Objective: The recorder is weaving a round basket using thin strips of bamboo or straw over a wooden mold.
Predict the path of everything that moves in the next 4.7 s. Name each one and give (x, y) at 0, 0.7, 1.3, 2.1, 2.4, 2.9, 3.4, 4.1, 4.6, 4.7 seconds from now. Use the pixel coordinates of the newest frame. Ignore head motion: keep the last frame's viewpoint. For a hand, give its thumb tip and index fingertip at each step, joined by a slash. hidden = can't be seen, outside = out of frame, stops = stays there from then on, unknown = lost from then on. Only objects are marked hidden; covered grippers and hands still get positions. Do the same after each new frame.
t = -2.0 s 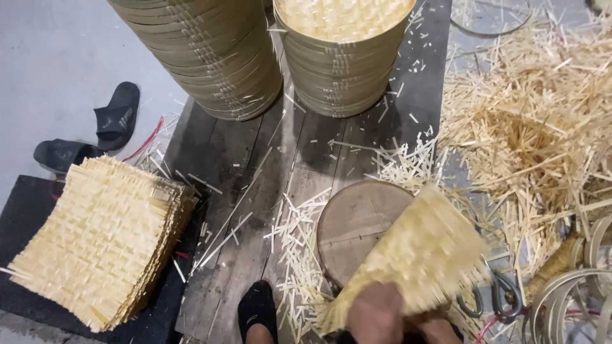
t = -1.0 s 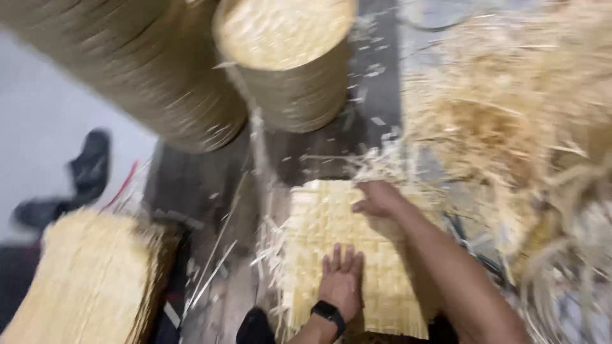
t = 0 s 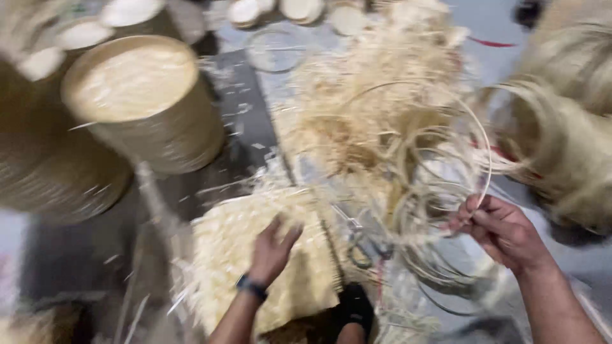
woven bamboo mat: (263, 260) (263, 260) (263, 260) (263, 260) (263, 260) (263, 260) (263, 260) (263, 260) (269, 226) (270, 216)
thin bamboo hoop: (411, 158) (265, 177) (264, 313) (275, 186) (275, 232) (274, 242) (276, 245) (278, 242) (279, 237) (278, 228)
left hand: (296, 231)/(282, 216) (179, 205)/(203, 200) (227, 191)/(267, 250) (173, 206)/(191, 208) (176, 201)/(183, 216) (218, 259)/(212, 259) (220, 267)/(217, 261) (225, 264)/(221, 263) (256, 189)/(257, 186) (254, 184)/(255, 184)
right hand: (477, 211)/(467, 210) (318, 251)/(303, 228) (261, 253)/(292, 230) (365, 153)/(358, 133) (329, 188)/(323, 176) (323, 222)/(322, 205) (322, 228)/(328, 223) (329, 226)/(332, 222) (263, 308)/(252, 272) (263, 298)/(251, 264)

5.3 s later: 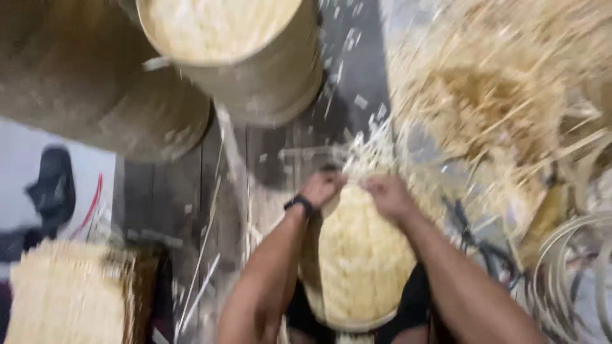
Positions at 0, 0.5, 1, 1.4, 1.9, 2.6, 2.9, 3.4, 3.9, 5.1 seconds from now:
woven bamboo mat: (361, 253) (358, 261) (353, 254) (353, 245) (350, 261) (366, 271) (362, 270) (357, 271) (360, 272) (349, 270)
thin bamboo hoop: (360, 254) (357, 262) (353, 257) (352, 249) (349, 263) (366, 273) (358, 270) (353, 269) (356, 270) (351, 273)
round wooden mold: hidden hidden hidden hidden hidden (364, 274) (356, 271) (351, 268) (355, 271) (352, 274)
large metal scissors: (473, 248) (473, 248) (473, 248) (473, 248) (473, 248) (473, 248) (468, 253) (441, 284) (420, 244) (407, 235)
left hand: (344, 182)/(343, 184) (351, 181)/(339, 194) (304, 200)/(302, 210) (256, 233)/(260, 235) (276, 237)/(288, 246) (307, 235)/(283, 230) (397, 246)/(345, 226) (390, 286)/(377, 239) (391, 285)/(379, 237) (402, 289)/(358, 254)
right hand: (367, 195)/(364, 192) (400, 197)/(399, 217) (403, 206)/(402, 219) (553, 219)/(564, 240) (419, 241)/(395, 248) (454, 273)/(465, 268) (467, 283)/(490, 274) (438, 302)/(450, 289) (439, 264)/(450, 256) (433, 254)/(439, 253)

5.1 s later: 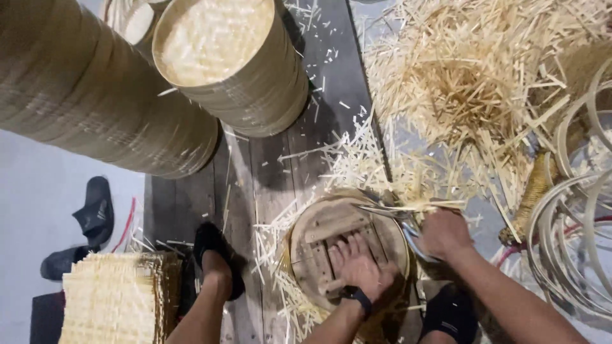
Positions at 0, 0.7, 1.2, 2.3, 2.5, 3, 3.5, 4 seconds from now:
large metal scissors: (400, 217) (416, 223) (434, 222) (400, 219) (414, 229) (413, 232) (415, 237) (417, 227)
left hand: (395, 264)/(353, 237) (375, 298)/(364, 250) (372, 258)/(340, 232) (380, 291)/(368, 234) (370, 298)/(372, 241) (388, 266)/(350, 237) (384, 252)/(336, 240) (391, 268)/(344, 239)
right hand: (426, 231)/(433, 230) (426, 235)/(443, 225) (441, 235)/(446, 227) (419, 233)/(428, 219) (430, 238)/(436, 230) (431, 240)/(423, 226) (421, 250)/(434, 240) (424, 243)/(436, 229)

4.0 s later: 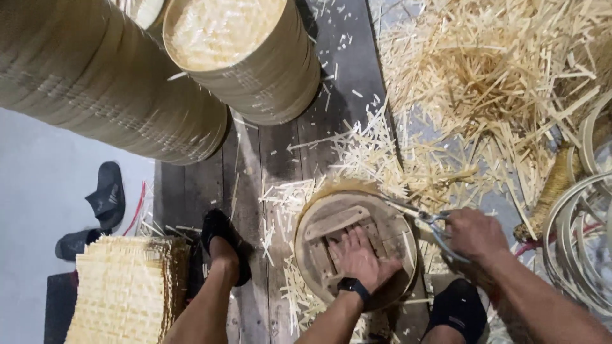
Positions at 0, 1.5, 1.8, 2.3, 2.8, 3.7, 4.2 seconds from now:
woven bamboo mat: (355, 246) (365, 252) (359, 249) (360, 257) (360, 258) (362, 257) (361, 250)
large metal scissors: (427, 219) (416, 208) (434, 220) (430, 217) (447, 194) (477, 197) (477, 197)
left hand: (399, 259)/(352, 229) (380, 276)/(378, 245) (363, 273)/(375, 252) (359, 279)/(379, 262) (363, 282)/(373, 266) (381, 196)/(368, 196) (305, 229)/(300, 233)
right hand: (434, 235)/(447, 222) (433, 215)/(440, 207) (440, 228)/(450, 209) (440, 219)/(442, 204) (453, 207)/(461, 203) (414, 249)/(421, 251) (422, 267)/(422, 251)

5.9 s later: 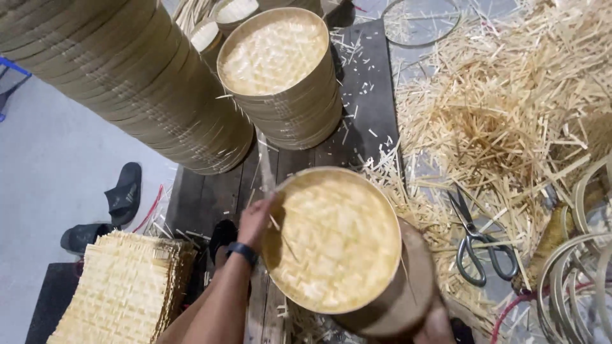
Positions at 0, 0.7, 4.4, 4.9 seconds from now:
woven bamboo mat: (331, 240) (354, 265) (244, 39) (244, 39)
thin bamboo hoop: (331, 240) (354, 265) (244, 38) (244, 38)
round wooden mold: (381, 279) hidden (353, 255) (353, 255)
left hand: (270, 196)/(275, 203) (386, 333)/(390, 306) unknown
right hand: (433, 299)/(407, 295) (412, 323)/(412, 324) unknown

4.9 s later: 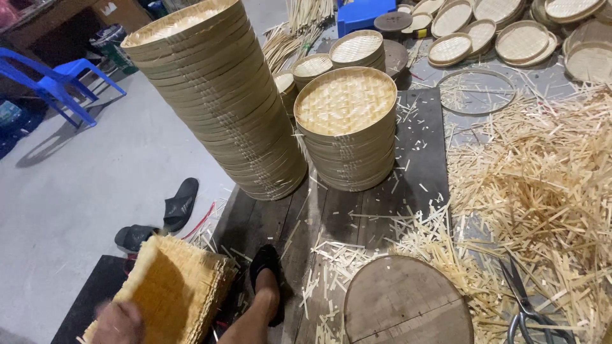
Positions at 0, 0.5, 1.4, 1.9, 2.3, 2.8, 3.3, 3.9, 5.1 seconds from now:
woven bamboo mat: hidden (407, 319) (408, 309) (402, 307) (394, 305) (395, 303) (406, 323) stops
thin bamboo hoop: hidden hidden hidden hidden hidden outside (601, 331) (448, 315) (468, 243)

